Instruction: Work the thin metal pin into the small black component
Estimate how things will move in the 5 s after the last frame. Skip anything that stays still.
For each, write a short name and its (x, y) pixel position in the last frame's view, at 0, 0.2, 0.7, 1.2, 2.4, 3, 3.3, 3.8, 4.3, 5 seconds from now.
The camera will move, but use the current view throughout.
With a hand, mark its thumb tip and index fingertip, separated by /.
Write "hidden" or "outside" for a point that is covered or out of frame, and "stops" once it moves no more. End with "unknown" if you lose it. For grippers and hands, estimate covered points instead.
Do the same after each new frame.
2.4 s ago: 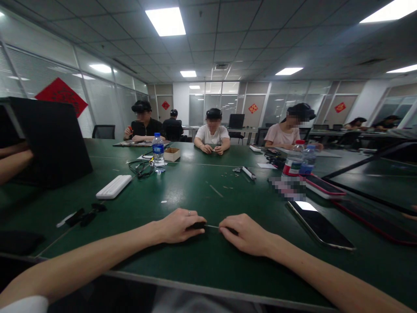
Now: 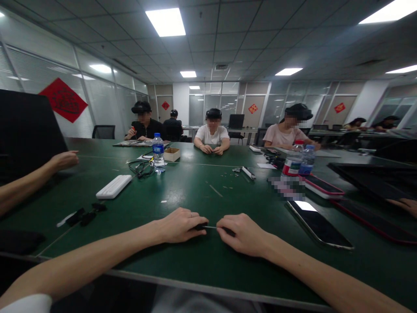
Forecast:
left hand: (204, 233)/(208, 222) (204, 233)/(208, 222) (206, 242)/(211, 229) (205, 232)/(208, 222) (204, 237)/(210, 226) (205, 234)/(209, 225) stops

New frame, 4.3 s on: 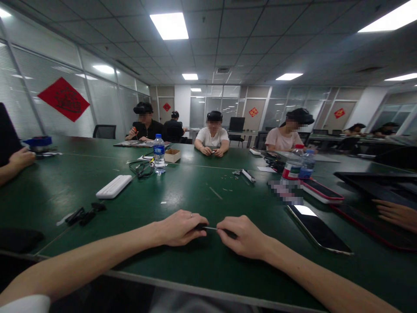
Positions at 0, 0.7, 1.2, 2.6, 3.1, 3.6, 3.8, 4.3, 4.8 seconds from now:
small black component: (199, 227) (200, 226) (196, 224) (197, 215) (197, 214) (197, 215) (197, 215) (197, 216) (196, 219)
thin metal pin tool with black handle: (220, 230) (220, 230) (219, 228) (220, 219) (220, 219) (221, 219) (220, 219) (221, 220) (218, 222)
left hand: (204, 233)/(208, 225) (204, 233)/(210, 226) (201, 231)/(203, 222) (203, 220)/(206, 216) (202, 219)/(209, 208) (202, 219)/(207, 213) (203, 220)/(206, 214) (203, 220)/(206, 216) (200, 207)/(200, 219)
right hand: (220, 231)/(217, 233) (220, 232)/(217, 234) (219, 230)/(217, 232) (221, 219)/(218, 220) (220, 219)/(218, 220) (220, 218)/(218, 219) (220, 218)/(218, 219) (218, 218)/(217, 222) (218, 226)/(211, 217)

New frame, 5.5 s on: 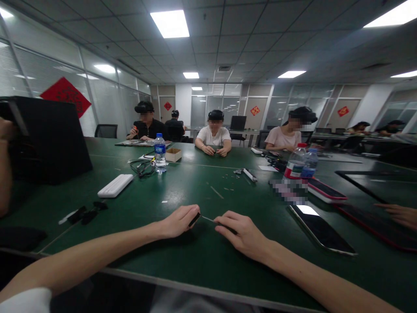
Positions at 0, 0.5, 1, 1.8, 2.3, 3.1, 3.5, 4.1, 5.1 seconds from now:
small black component: (194, 219) (194, 220) (195, 219) (193, 229) (192, 229) (193, 221) stops
thin metal pin tool with black handle: (218, 223) (217, 224) (216, 223) (217, 231) (211, 242) (219, 225) stops
left hand: (200, 205)/(195, 222) (200, 206)/(195, 222) (200, 205)/(196, 219) (203, 217)/(193, 232) (205, 218)/(197, 234) (202, 209)/(197, 224) stops
right hand: (218, 227)/(212, 224) (217, 227)/(213, 230) (216, 227)/(211, 223) (217, 234)/(213, 234) (214, 245)/(211, 243) (218, 226)/(214, 227) stops

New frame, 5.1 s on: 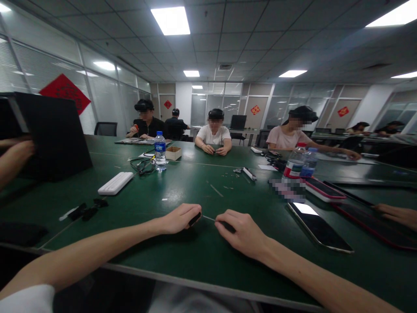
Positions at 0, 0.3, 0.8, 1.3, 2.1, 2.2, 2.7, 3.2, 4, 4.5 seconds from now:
right hand: (218, 222)/(215, 223) (217, 222)/(215, 223) (217, 223)/(215, 223) (217, 223)/(215, 224) (217, 223)/(214, 223) (217, 222)/(213, 221) (217, 223)/(213, 220) (217, 220)/(210, 214) (218, 226)/(210, 220) (218, 225)/(211, 220)

